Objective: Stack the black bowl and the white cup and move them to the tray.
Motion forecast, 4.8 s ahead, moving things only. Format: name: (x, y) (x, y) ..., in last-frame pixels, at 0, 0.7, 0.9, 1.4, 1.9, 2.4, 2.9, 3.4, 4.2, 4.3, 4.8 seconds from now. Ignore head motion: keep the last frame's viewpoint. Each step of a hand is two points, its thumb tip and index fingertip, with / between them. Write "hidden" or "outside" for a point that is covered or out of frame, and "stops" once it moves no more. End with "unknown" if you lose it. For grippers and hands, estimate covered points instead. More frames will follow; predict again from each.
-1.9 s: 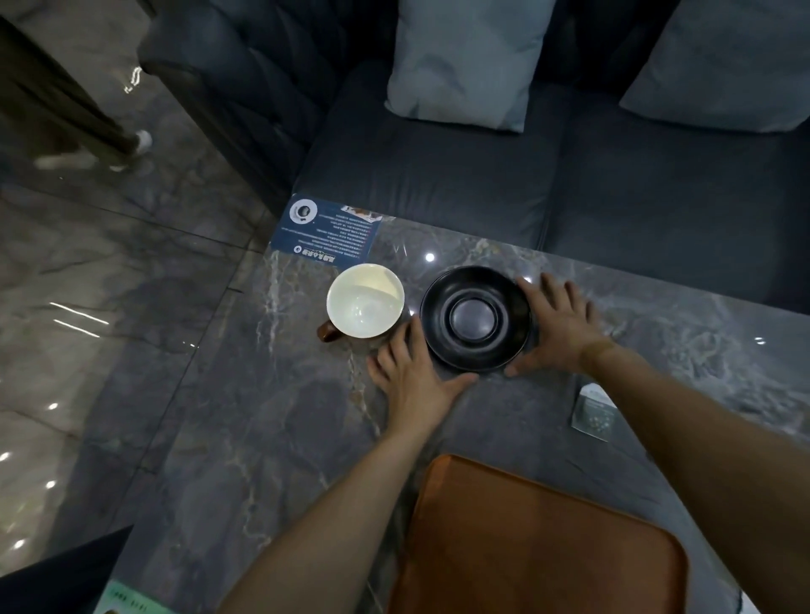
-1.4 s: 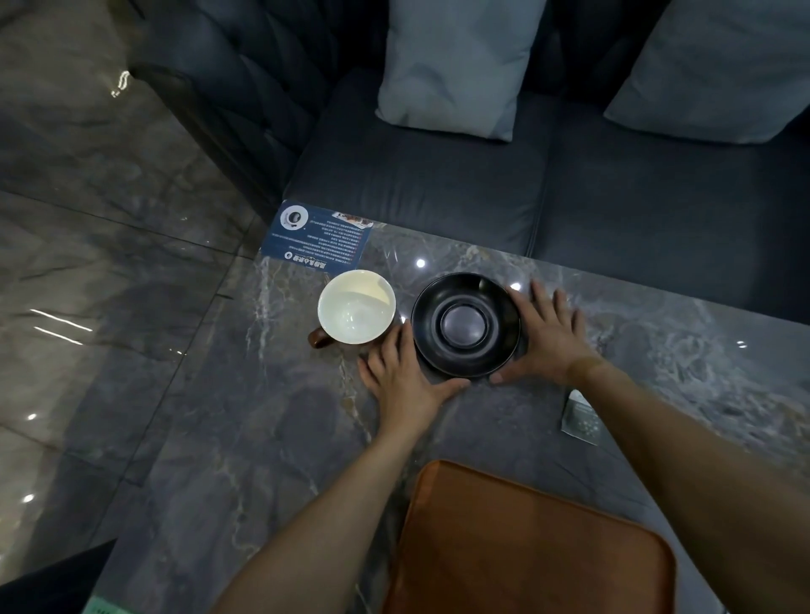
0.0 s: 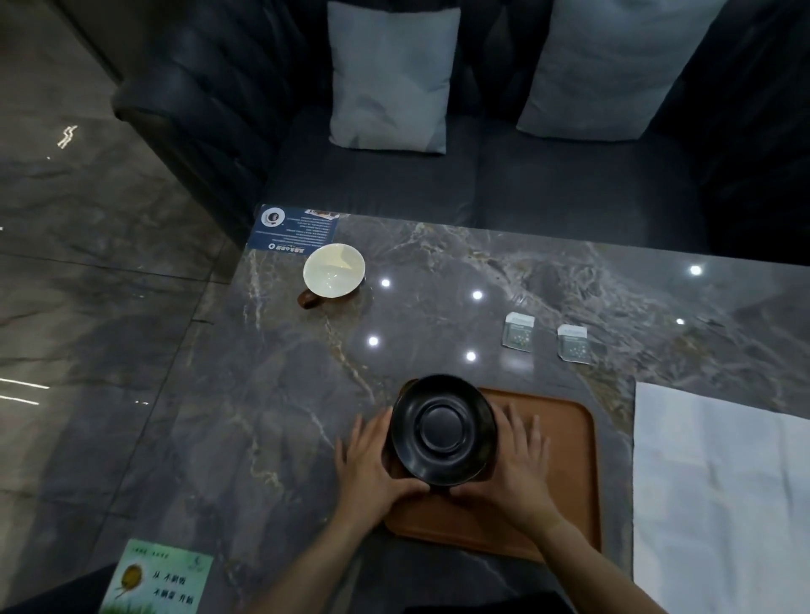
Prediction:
black shallow bowl: (443, 429) (442, 456) stops
white cup with brown handle: (334, 272) (334, 272) (334, 272) (334, 272) (334, 272) (334, 272) (334, 272) (336, 272) (365, 297) (379, 307) (432, 353)
left hand: (431, 486)/(390, 405) (420, 508)/(385, 421) (421, 510)/(386, 423) (419, 510)/(385, 423) (385, 495)/(378, 428) (295, 392)/(293, 381) (299, 318)/(293, 305) (306, 307)/(302, 298) (331, 329)/(329, 314) (340, 336)/(339, 323) (387, 378)/(387, 361)
right hand: (449, 491)/(497, 407) (439, 519)/(495, 437) (440, 520)/(495, 438) (444, 518)/(499, 436) (472, 506)/(497, 438) (452, 370)/(459, 351) (376, 309)/(381, 267) (349, 306)/(350, 251) (365, 336)/(383, 275) (375, 347)/(394, 284) (425, 400)/(450, 330)

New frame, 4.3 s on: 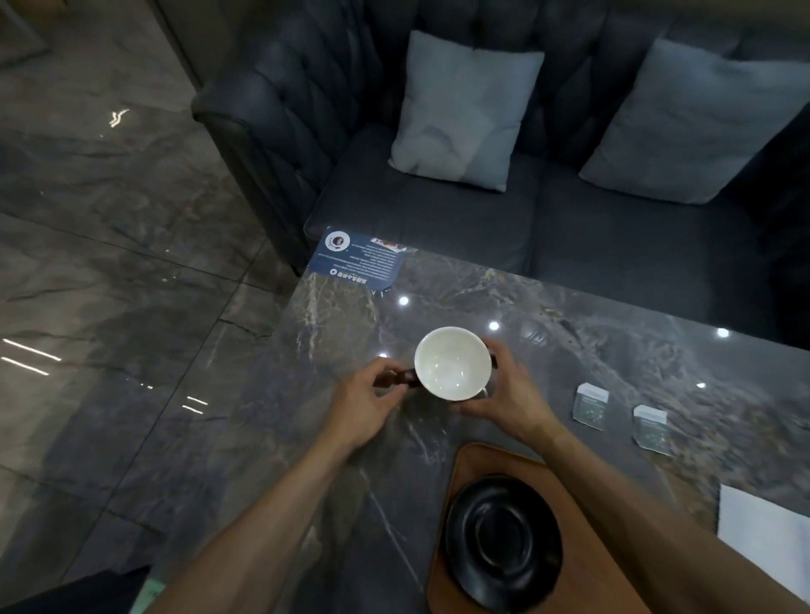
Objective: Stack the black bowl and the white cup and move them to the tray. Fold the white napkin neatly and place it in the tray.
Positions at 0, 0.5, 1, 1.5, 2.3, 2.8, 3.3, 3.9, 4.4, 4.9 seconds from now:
white cup with brown handle: (453, 363) (516, 429) (534, 503) (520, 553) stops
left hand: (404, 387)/(407, 374) (455, 445)/(461, 428) (470, 508)/(473, 492) (457, 550)/(463, 532) (458, 536)/(456, 514) (457, 527)/(460, 513) (452, 530)/(454, 516) (441, 607)/(440, 605) outside outside
right hand: (448, 410)/(472, 341) (507, 486)/(543, 410) (525, 560)/(559, 479) (506, 613)/(548, 528) (508, 611)/(548, 512) (502, 612)/(545, 516) (507, 612)/(546, 514) outside outside outside

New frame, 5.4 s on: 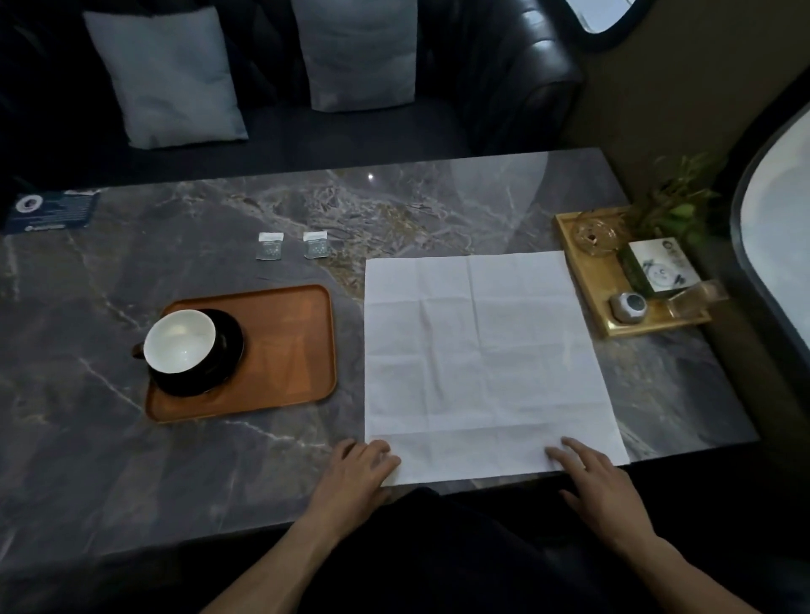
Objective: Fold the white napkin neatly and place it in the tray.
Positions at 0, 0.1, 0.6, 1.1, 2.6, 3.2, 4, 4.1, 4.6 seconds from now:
white cloth napkin: (481, 361) (481, 361) (474, 373) (466, 362) (461, 344) (459, 349) (460, 349) (461, 349) (460, 343)
left hand: (388, 508)/(392, 476) (387, 517)/(389, 480) (383, 509)/(380, 499) (380, 457)/(382, 464) (365, 283)/(369, 285) (364, 271)/(364, 276) (362, 278)/(357, 271) (363, 278)/(358, 271) (452, 307)/(445, 290)
right hand: (565, 500)/(553, 452) (569, 505)/(555, 457) (598, 489)/(583, 450) (601, 417)/(603, 417) (563, 264)/(562, 267) (551, 251)/(552, 257) (552, 254)/(555, 256) (554, 254)/(556, 256) (479, 310)/(477, 287)

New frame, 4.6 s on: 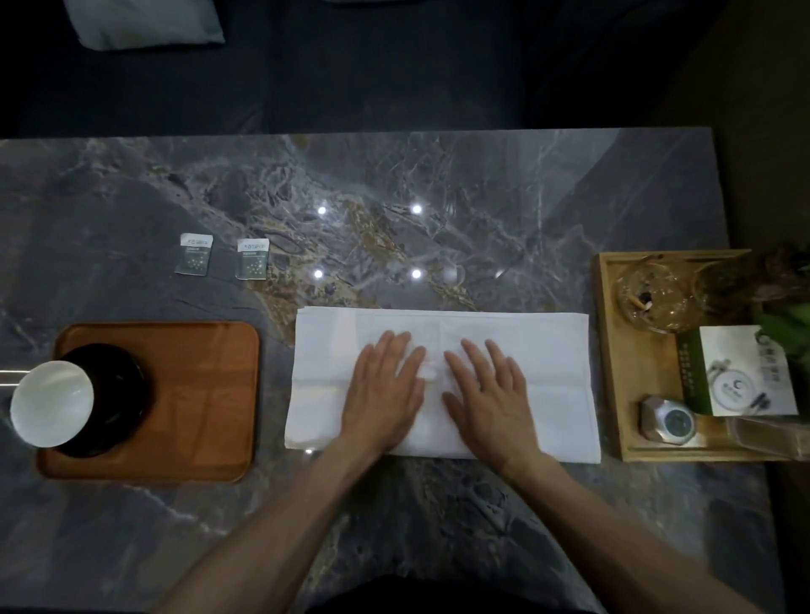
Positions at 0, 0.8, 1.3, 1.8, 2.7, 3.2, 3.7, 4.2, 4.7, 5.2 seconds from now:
white cloth napkin: (440, 382) (441, 383) (440, 383) (439, 386) (409, 391) (449, 377) (446, 369) (445, 368) (446, 370) (439, 370)
left hand: (415, 382)/(413, 350) (355, 401)/(351, 356) (341, 381)/(290, 344) (309, 363)/(308, 376) (327, 367)/(323, 369) (463, 359)/(453, 359) (499, 363)/(487, 357) (511, 365)/(496, 352) (500, 375)/(496, 360) (435, 394)/(434, 373)
right hand: (450, 393)/(456, 355) (525, 410)/(532, 367) (532, 425)/(552, 381) (544, 462)/(571, 415) (513, 457)/(534, 409) (510, 460)/(528, 408) (508, 461)/(528, 408) (507, 462)/(527, 408) (509, 462)/(527, 407) (479, 401)/(480, 362)

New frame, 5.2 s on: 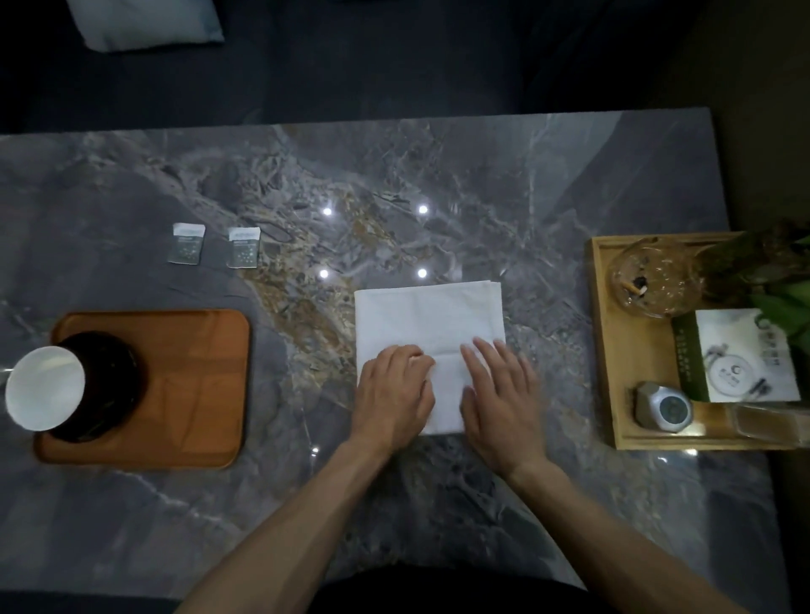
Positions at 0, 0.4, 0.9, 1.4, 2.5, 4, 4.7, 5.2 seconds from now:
white cloth napkin: (429, 356) (433, 358) (432, 357) (432, 361) (434, 359) (435, 398) stops
left hand: (425, 381)/(424, 360) (433, 374)/(426, 333) (412, 369)/(393, 323) (367, 409)/(347, 366) (372, 319)/(366, 288) (362, 429)/(361, 420) (374, 433)/(370, 428) (422, 393)/(417, 357)
right hand: (469, 387)/(471, 348) (439, 368)/(444, 329) (433, 367)/(444, 322) (477, 408)/(498, 360) (470, 321)/(469, 278) (494, 422)/(483, 407) (494, 434)/(491, 420) (450, 386)/(454, 353)

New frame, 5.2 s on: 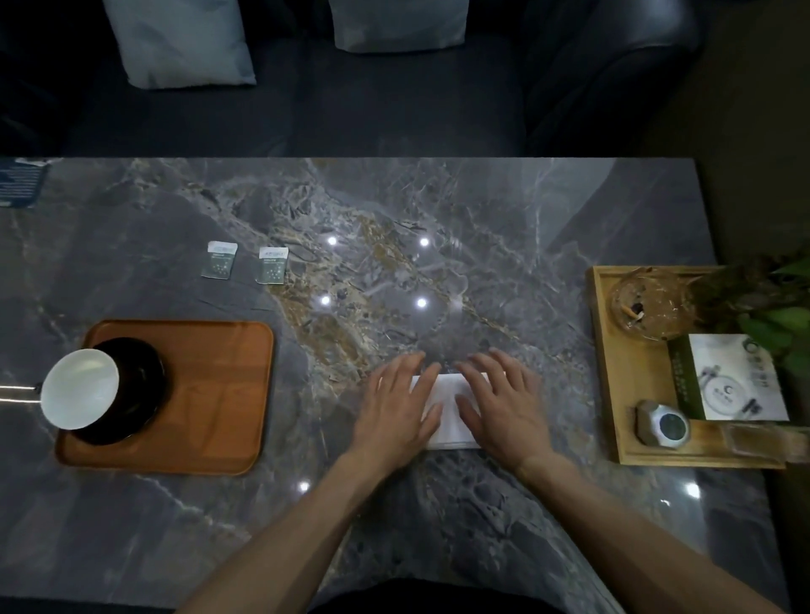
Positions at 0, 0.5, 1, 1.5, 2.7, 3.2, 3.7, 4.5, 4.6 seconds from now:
white cloth napkin: (448, 410) (445, 410) (447, 410) (449, 413) (478, 416) (477, 409) (471, 412) stops
left hand: (435, 405)/(430, 371) (440, 419)/(428, 372) (443, 417)/(431, 367) (400, 420)/(376, 374) (459, 421)/(448, 415) (512, 421)/(503, 413) (517, 421)/(505, 406) (450, 417)/(456, 398) (468, 413)/(459, 374)
right hand: (462, 399)/(465, 368) (453, 416)/(462, 372) (451, 415)/(459, 369) (505, 440)/(526, 396) (512, 492)/(525, 441) (513, 494)/(522, 442) (515, 497)/(521, 445) (480, 425)/(486, 382) (478, 427)/(490, 381)

